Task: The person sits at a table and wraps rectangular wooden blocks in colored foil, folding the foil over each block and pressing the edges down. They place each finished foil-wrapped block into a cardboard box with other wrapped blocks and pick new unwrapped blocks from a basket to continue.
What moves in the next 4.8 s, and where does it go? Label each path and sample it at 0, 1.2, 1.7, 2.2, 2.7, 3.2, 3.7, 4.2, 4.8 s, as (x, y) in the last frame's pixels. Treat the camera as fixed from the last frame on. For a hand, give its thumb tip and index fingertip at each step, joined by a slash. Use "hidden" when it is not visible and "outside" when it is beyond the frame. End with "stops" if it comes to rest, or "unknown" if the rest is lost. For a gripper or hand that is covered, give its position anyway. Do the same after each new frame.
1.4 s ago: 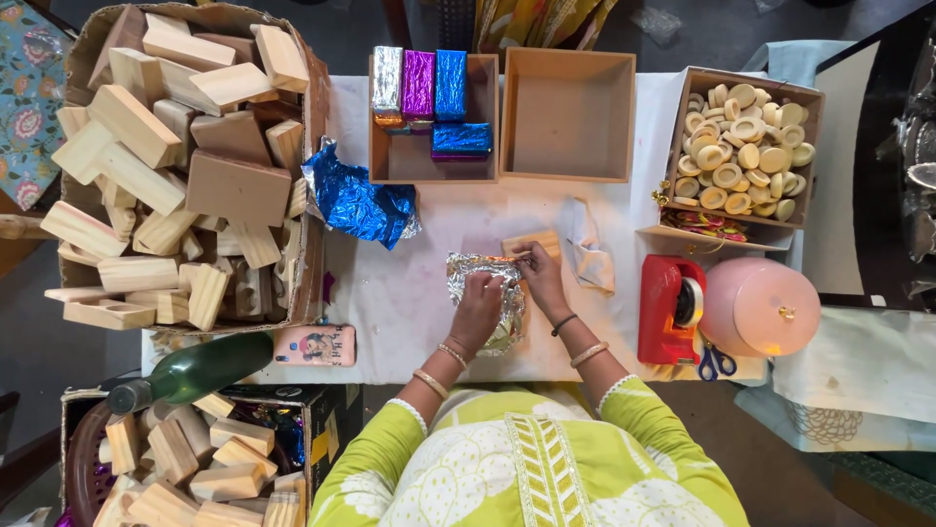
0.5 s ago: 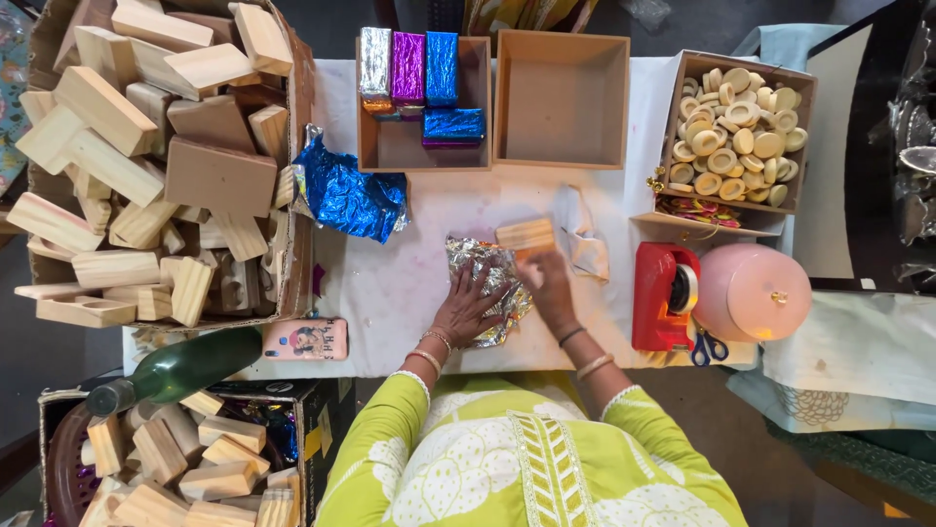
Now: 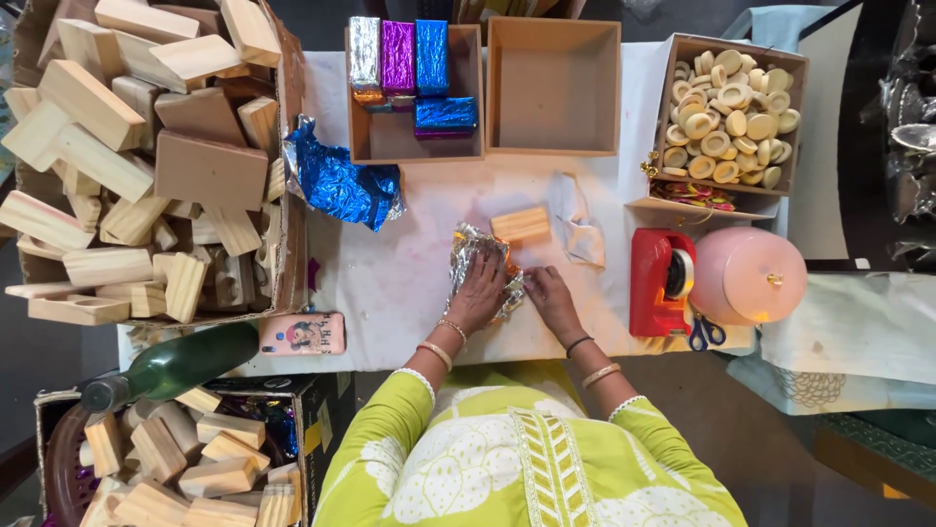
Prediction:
orange and silver foil sheet: (486, 274) (483, 259) (474, 263) (477, 265) (479, 263) (478, 258) (484, 256) (483, 246) (479, 241)
rectangular wooden block: (521, 225) (557, 249) (492, 239) (482, 260) (479, 263) (481, 265) (487, 265) (487, 265) hidden
left hand: (509, 293)/(505, 256) (517, 305)/(519, 253) (510, 295)/(503, 266) (492, 339)/(498, 314) (492, 339)/(498, 307) (463, 319)/(466, 300) (469, 310)/(468, 301) (463, 271)/(463, 265) (475, 266)/(473, 261)
right hand: (525, 286)/(526, 274) (547, 270)/(557, 250) (492, 258)/(503, 228) (490, 280)/(488, 249) (485, 280)/(480, 253) (491, 284)/(486, 253) (502, 321)/(500, 297) (501, 284)/(508, 273) (492, 268)/(497, 263)

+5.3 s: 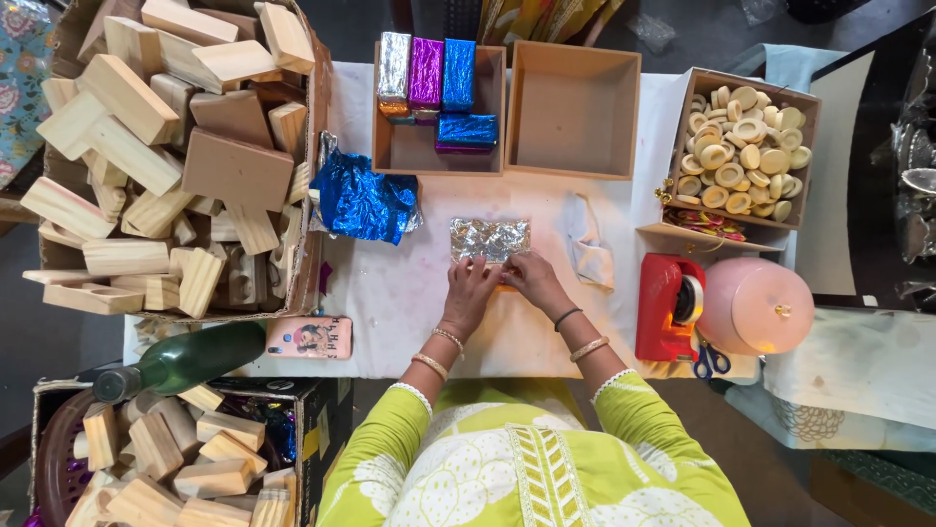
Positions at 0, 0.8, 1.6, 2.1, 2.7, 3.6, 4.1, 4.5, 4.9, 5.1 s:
orange and silver foil sheet: (490, 250) (490, 252) (490, 254) (492, 256) (491, 254) (487, 256) (486, 256) (488, 258) (489, 267) (488, 275)
left hand: (484, 283)/(497, 266) (484, 289)/(496, 267) (492, 279)/(496, 263) (494, 280)/(499, 263) (488, 279)/(498, 262) (493, 310)/(501, 281) stops
right hand: (504, 276)/(510, 270) (509, 263)/(513, 257) (519, 255)/(518, 251) (521, 277)/(529, 260) (508, 288)/(506, 275) (511, 281)/(506, 275) (513, 272)/(510, 268) (505, 237)/(500, 210) (508, 245)/(506, 239) (514, 266)/(510, 260)

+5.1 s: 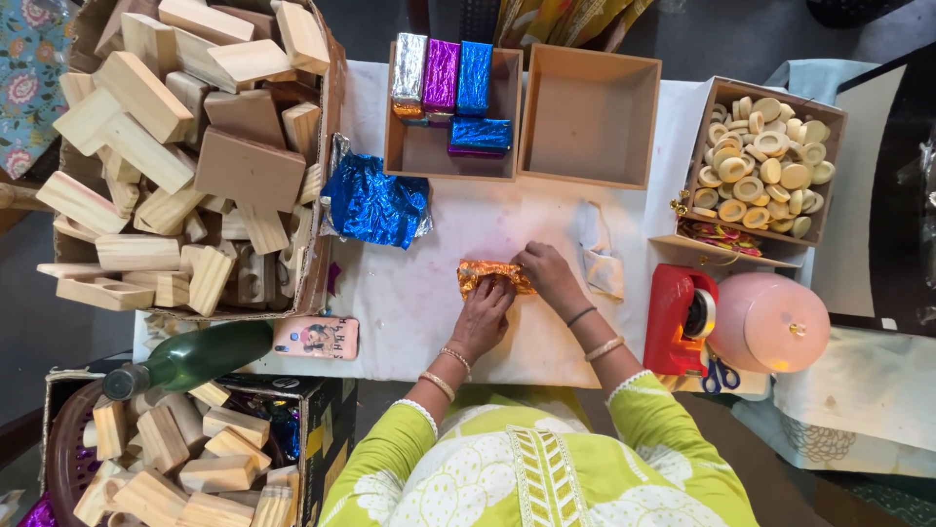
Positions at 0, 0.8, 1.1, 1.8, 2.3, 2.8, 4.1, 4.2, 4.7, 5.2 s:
left hand: (500, 316)/(512, 285) (498, 312)/(507, 289) (470, 278)/(469, 265) (482, 298)/(486, 290) (487, 299)/(490, 295) (485, 297)/(494, 290) (492, 296)/(495, 282) (501, 296)/(496, 283) stops
right hand: (520, 268)/(517, 262) (524, 294)/(513, 282) (525, 294)/(512, 282) (532, 295)/(516, 283) (535, 292)/(536, 285) (546, 285)/(547, 282) (540, 289)/(537, 283) (541, 290)/(535, 282) (540, 287)/(536, 281) (528, 291)/(532, 281)

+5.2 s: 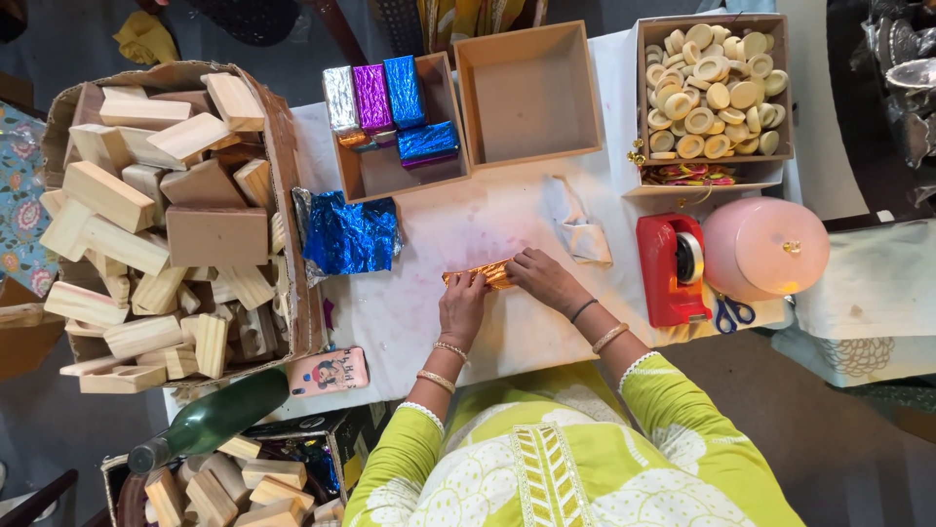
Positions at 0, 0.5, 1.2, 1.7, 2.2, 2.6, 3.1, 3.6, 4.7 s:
left hand: (487, 288)/(481, 282) (487, 287)/(481, 284) (482, 291)/(482, 289) (460, 313)/(464, 299) (473, 314)/(475, 296) (471, 297)/(471, 289) (466, 303)/(472, 290) (471, 304)/(471, 292) (489, 307)/(496, 276)
right hand: (510, 282)/(512, 271) (516, 283)/(511, 277) (524, 296)/(507, 277) (522, 296)/(507, 276) (522, 296)/(506, 277) (522, 294)/(507, 275) (522, 294)/(506, 275) (521, 294)/(507, 275) (524, 285)/(509, 275)

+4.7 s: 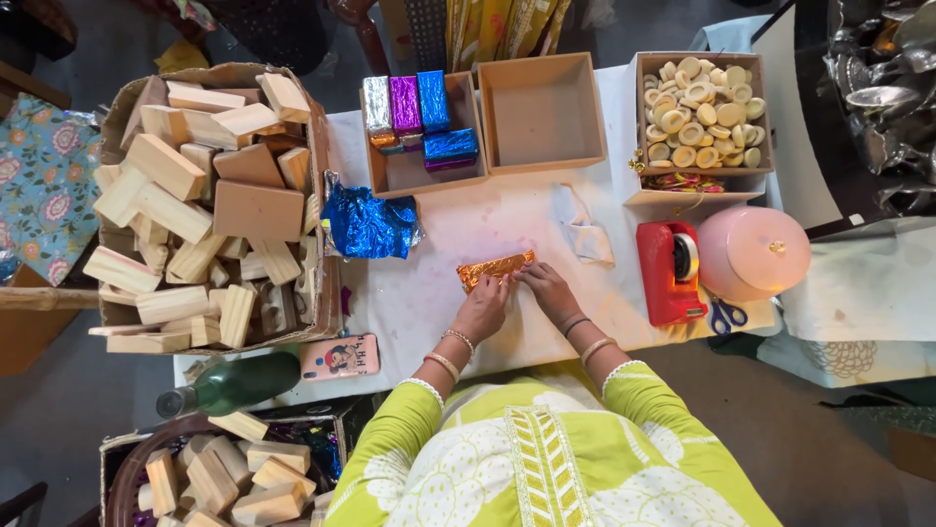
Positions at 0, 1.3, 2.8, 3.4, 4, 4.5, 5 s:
left hand: (497, 304)/(504, 274) (491, 305)/(498, 272) (494, 311)/(502, 284) (492, 312)/(499, 285) (491, 314)/(498, 286) (492, 315)/(498, 286) (483, 318)/(489, 293)
right hand: (531, 283)/(517, 273) (687, 294)/(691, 292) (562, 322)/(566, 319) (509, 280)/(516, 279) (511, 285)/(522, 273) (515, 294)/(522, 279) (558, 289)/(564, 282)

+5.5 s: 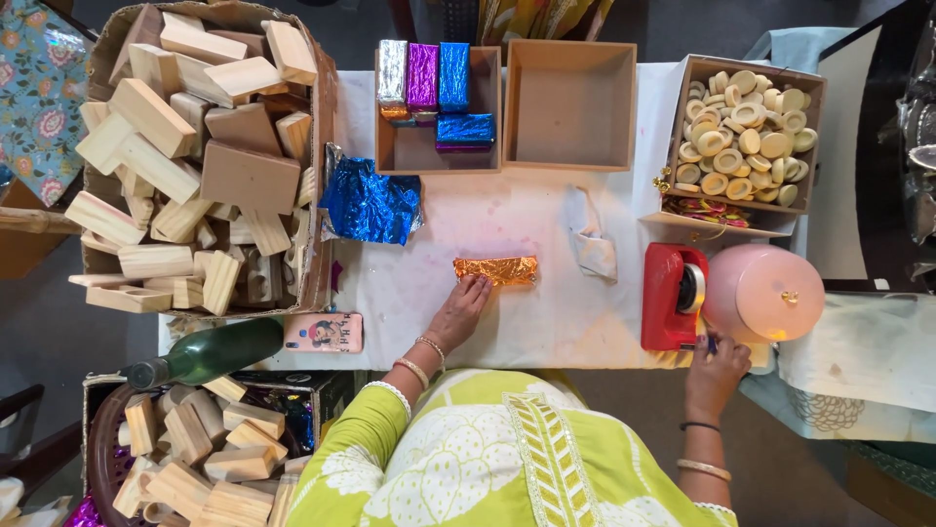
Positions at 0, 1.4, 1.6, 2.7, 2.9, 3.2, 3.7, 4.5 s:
left hand: (474, 305)/(488, 282) (472, 304)/(487, 280) (472, 304)/(486, 280) (473, 304)/(487, 279) (472, 304)/(485, 280) (472, 304)/(484, 280) (471, 304)/(484, 282) (498, 285)/(502, 250)
right hand: (707, 337)/(719, 334) (692, 346)/(703, 350) (686, 346)/(693, 349) (504, 284)/(508, 281) (491, 276)/(496, 273) (490, 273)/(496, 269) (491, 274)/(498, 258) (526, 303)/(535, 298)

